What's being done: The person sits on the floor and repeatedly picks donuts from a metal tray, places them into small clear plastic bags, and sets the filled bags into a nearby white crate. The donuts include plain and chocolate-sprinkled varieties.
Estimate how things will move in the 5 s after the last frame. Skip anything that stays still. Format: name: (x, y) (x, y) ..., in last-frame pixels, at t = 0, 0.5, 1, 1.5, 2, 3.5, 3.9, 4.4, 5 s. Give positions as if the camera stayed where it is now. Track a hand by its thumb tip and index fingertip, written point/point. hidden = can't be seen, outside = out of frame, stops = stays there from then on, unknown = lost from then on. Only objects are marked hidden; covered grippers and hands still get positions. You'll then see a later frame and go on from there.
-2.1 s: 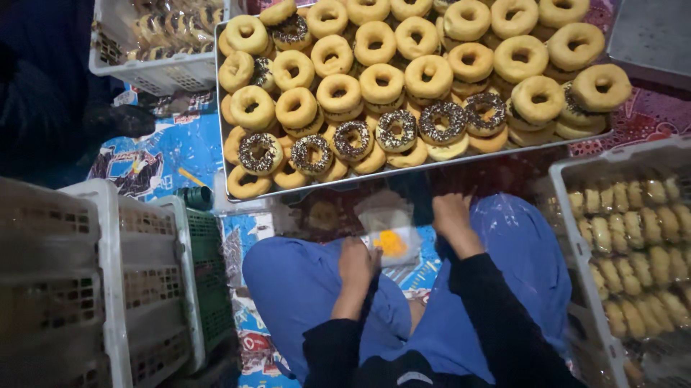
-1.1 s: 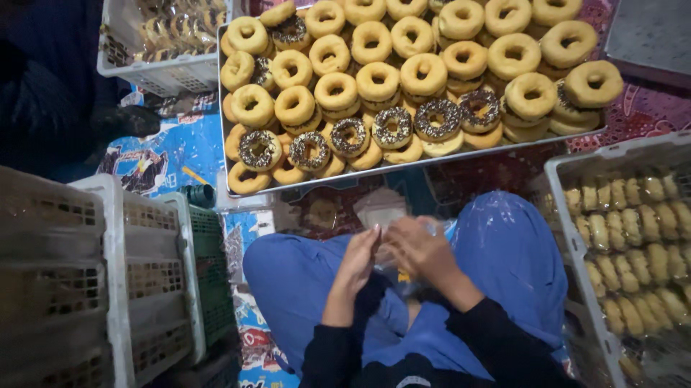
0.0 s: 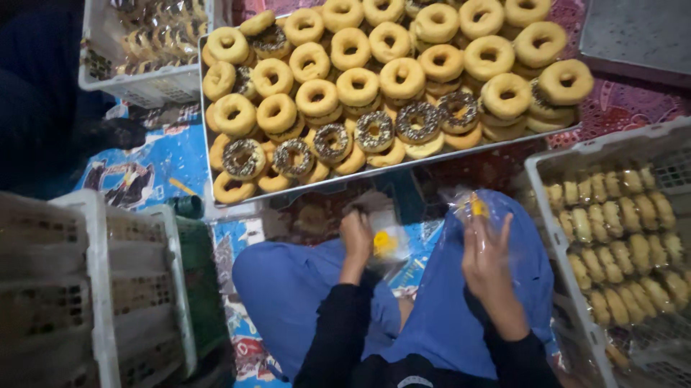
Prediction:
chocolate-sprinkled donut: (505, 96) (514, 96) (425, 232) (356, 241) (394, 292) (322, 249) (344, 296) (308, 281) (316, 221)
clear plastic bag with yellow logo: (474, 207) (351, 224) (351, 217) (352, 233) (394, 280) (323, 249) (343, 291) (308, 285) (316, 221)
left hand: (364, 207)/(359, 213) (329, 212)/(340, 207) (334, 220)/(354, 202) (339, 223)/(338, 202) (382, 266)/(390, 265) (306, 266)/(290, 237) (312, 255)/(320, 252) (286, 290)/(282, 289) (307, 231)/(300, 234)
right hand: (468, 232)/(471, 216) (478, 121)/(516, 117) (434, 250)/(447, 211) (382, 266)/(378, 251) (382, 275)/(368, 253) (392, 260)/(384, 204) (340, 268)/(336, 238) (330, 283)/(328, 289) (385, 218)/(378, 209)

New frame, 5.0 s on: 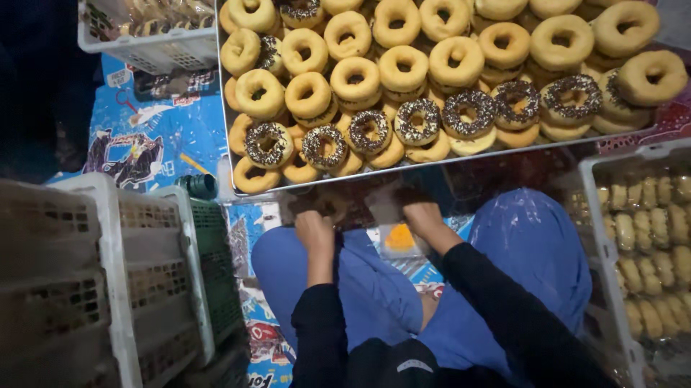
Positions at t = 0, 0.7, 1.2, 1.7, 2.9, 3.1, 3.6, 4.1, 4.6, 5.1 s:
chocolate-sprinkled donut: (652, 78) (652, 78) (640, 74) (444, 244) (401, 258) (397, 262) (373, 262) (359, 260) (426, 302) (434, 305)
clear plastic bag with yellow logo: (399, 235) (444, 219) (370, 223) (360, 206) (350, 285) (340, 293) (332, 282) (353, 297) (445, 353) (448, 336)
left hand: (323, 217)/(316, 219) (408, 206)/(416, 195) (335, 209)/(351, 204) (330, 201)/(353, 186) (356, 280)/(368, 224) (368, 272)/(361, 219) (332, 257)/(346, 206) (365, 269)/(380, 238) (367, 244)/(370, 225) (423, 285)/(426, 273)
right hand: (406, 210)/(400, 200) (433, 265)/(440, 222) (605, 84)/(666, 75) (460, 264)/(473, 221) (414, 276)/(427, 249) (406, 277)/(424, 258) (400, 280)/(405, 258) (404, 277)/(425, 256) (432, 310)/(428, 279) (435, 289)/(437, 277)

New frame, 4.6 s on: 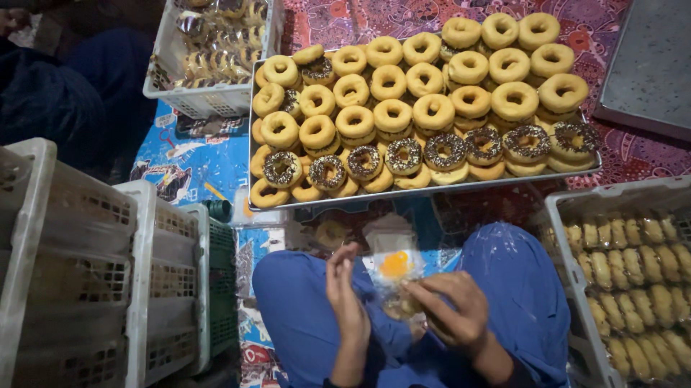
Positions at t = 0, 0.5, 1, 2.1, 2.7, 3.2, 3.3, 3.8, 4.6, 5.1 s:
chocolate-sprinkled donut: (330, 233) (330, 233) (330, 233) (330, 233) (330, 233) (330, 233) (330, 233) (330, 233) (305, 239) (307, 348)
chocolate-sprinkled donut: (402, 303) (413, 316) (409, 316) (394, 331) (363, 277) (352, 321) (347, 331) (308, 302) (307, 253) (315, 361)
bagged donut: hidden hidden hidden hidden hidden hidden hidden hidden (305, 230) (296, 335)
clear plastic bag with yellow logo: (330, 233) (330, 233) (330, 233) (330, 233) (330, 233) (330, 233) (330, 233) (330, 233) (306, 239) (307, 348)
clear plastic bag with yellow logo: (399, 299) (413, 312) (409, 314) (395, 328) (360, 277) (353, 316) (348, 326) (311, 307) (308, 254) (314, 360)
left hand: (355, 265)/(358, 251) (404, 300)/(407, 291) (395, 300)/(402, 300) (388, 316)/(389, 313) (356, 308)/(335, 281) (327, 293)/(333, 295) (321, 293)/(327, 296) (293, 310)/(292, 312) (315, 267)/(275, 236) (294, 337)/(285, 303)
right hand: (407, 312)/(402, 282) (413, 299)/(414, 287) (413, 306)/(396, 283) (392, 312)/(398, 299) (366, 297)/(360, 252) (361, 298)/(356, 275) (355, 295)/(356, 288) (332, 295)/(333, 297) (307, 268)/(318, 237) (314, 374)/(295, 322)

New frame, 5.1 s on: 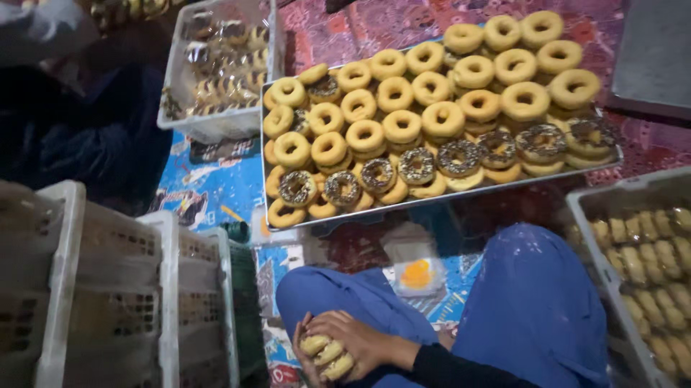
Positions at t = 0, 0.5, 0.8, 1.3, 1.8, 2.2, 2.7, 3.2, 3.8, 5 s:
chocolate-sprinkled donut: (327, 355) outside outside outside outside outside outside hidden hidden hidden
chocolate-sprinkled donut: (337, 366) (678, 272) (690, 379) (690, 379) (690, 379) (690, 379) (690, 379) hidden hidden hidden
chocolate-sprinkled donut: (589, 137) (589, 137) (589, 137) (589, 137) (589, 137) (589, 137) (589, 137) (589, 137) (585, 116) (402, 277)
bagged donut: (315, 344) outside outside outside outside outside outside hidden hidden hidden
clear plastic bag with yellow logo: (327, 355) outside outside hidden hidden hidden hidden hidden hidden hidden
clear plastic bag with yellow logo: (337, 366) (674, 272) outside hidden hidden hidden hidden hidden hidden hidden
clear plastic bag with yellow logo: (416, 273) (416, 273) (416, 273) (416, 273) (405, 275) (397, 278) (420, 258) (364, 230) (355, 237) (401, 274)
left hand: (313, 346)/(300, 314) (399, 307)/(400, 267) (402, 267)/(418, 272) (395, 286)/(401, 273) (359, 320)/(360, 311) (367, 286)/(365, 278) (427, 253)/(428, 250) (347, 223)/(357, 218) (339, 237)/(351, 227) (372, 260)/(372, 249)
right hand: (337, 378)/(311, 330) (649, 290)/outside outside (672, 367)/outside (414, 255)/(413, 247) (399, 257)/(398, 255) (430, 270)/(418, 252) (499, 193)/(519, 153) (562, 144)/(598, 119) (415, 288)/(404, 279)

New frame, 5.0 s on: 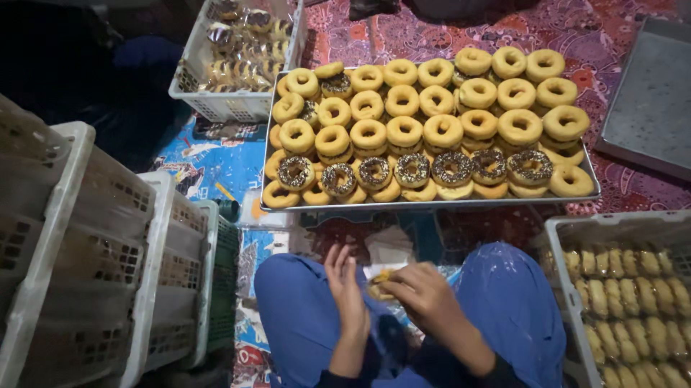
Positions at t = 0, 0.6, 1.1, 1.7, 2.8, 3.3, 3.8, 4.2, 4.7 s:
chocolate-sprinkled donut: (385, 285) (398, 337) (329, 273) (340, 328) (310, 302) (340, 236) (334, 240) stops
clear plastic bag with yellow logo: (383, 282) (398, 332) (329, 273) (339, 322) (312, 304) (340, 236) (334, 240) stops
left hand: (357, 265)/(358, 254) (391, 312)/(390, 315) (318, 283)/(316, 263) (318, 288)/(323, 289) (295, 304)/(291, 308) (334, 238)/(329, 240) (355, 255)/(354, 253) (240, 291)/(240, 282) (110, 334)/(110, 314)
right hand: (394, 299)/(386, 288) (398, 313)/(388, 297) (404, 282)/(413, 231) (353, 287)/(348, 282) (328, 291)/(329, 301) (401, 253)/(397, 241) (399, 260)/(401, 259) (398, 259)/(399, 258) (398, 269)/(400, 257)

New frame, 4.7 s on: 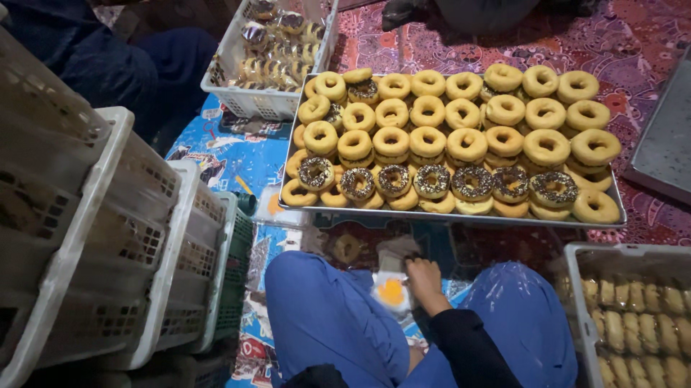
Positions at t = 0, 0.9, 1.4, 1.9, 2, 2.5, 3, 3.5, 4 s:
clear plastic bag with yellow logo: (391, 290) (390, 290) (401, 286) (404, 284) (405, 286) (404, 274) (404, 280) (420, 271) (404, 228)
left hand: (144, 314)/(145, 295) (337, 299)/(345, 281) (391, 286)/(380, 263) (387, 273)/(380, 265) (385, 272)/(380, 267) (377, 273)/(372, 274) (384, 275)/(393, 280) (392, 285)/(398, 281) (344, 232)/(355, 232)
right hand: (405, 280)/(408, 268) (400, 283)/(409, 272) (403, 274)/(409, 269) (403, 271)/(405, 270) (403, 270)/(404, 271) (406, 271)/(413, 258) (388, 303)/(389, 285) (395, 313)/(394, 292) (501, 215)/(541, 197)

